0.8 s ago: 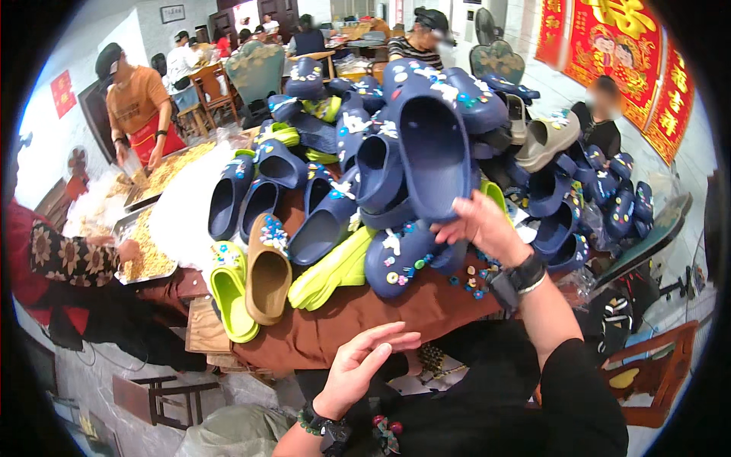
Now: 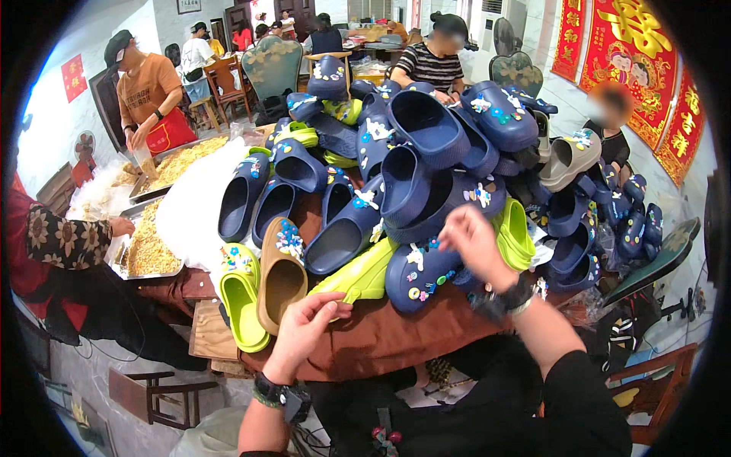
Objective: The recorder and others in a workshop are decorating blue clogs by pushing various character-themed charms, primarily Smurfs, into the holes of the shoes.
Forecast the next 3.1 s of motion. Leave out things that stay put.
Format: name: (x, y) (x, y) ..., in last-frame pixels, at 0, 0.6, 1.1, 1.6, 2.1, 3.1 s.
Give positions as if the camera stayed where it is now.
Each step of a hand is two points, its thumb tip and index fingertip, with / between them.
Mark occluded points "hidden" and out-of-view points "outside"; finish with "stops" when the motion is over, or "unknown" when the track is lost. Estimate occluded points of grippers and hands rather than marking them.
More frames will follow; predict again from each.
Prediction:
navy blue clog with Smurf charms: (242, 194) (242, 194) (246, 184) (247, 188) (222, 173) (393, 354)
left hand: (334, 305)/(344, 296) (244, 215)/(246, 214) (252, 199)/(238, 199) (259, 203)/(255, 205) (229, 191)/(224, 196) (367, 395)/(379, 382)
right hand: (449, 225)/(449, 225) (418, 340)/(413, 332) (419, 342)/(414, 335) (420, 341)/(416, 333) (418, 338)/(414, 331) (444, 346)/(446, 327)

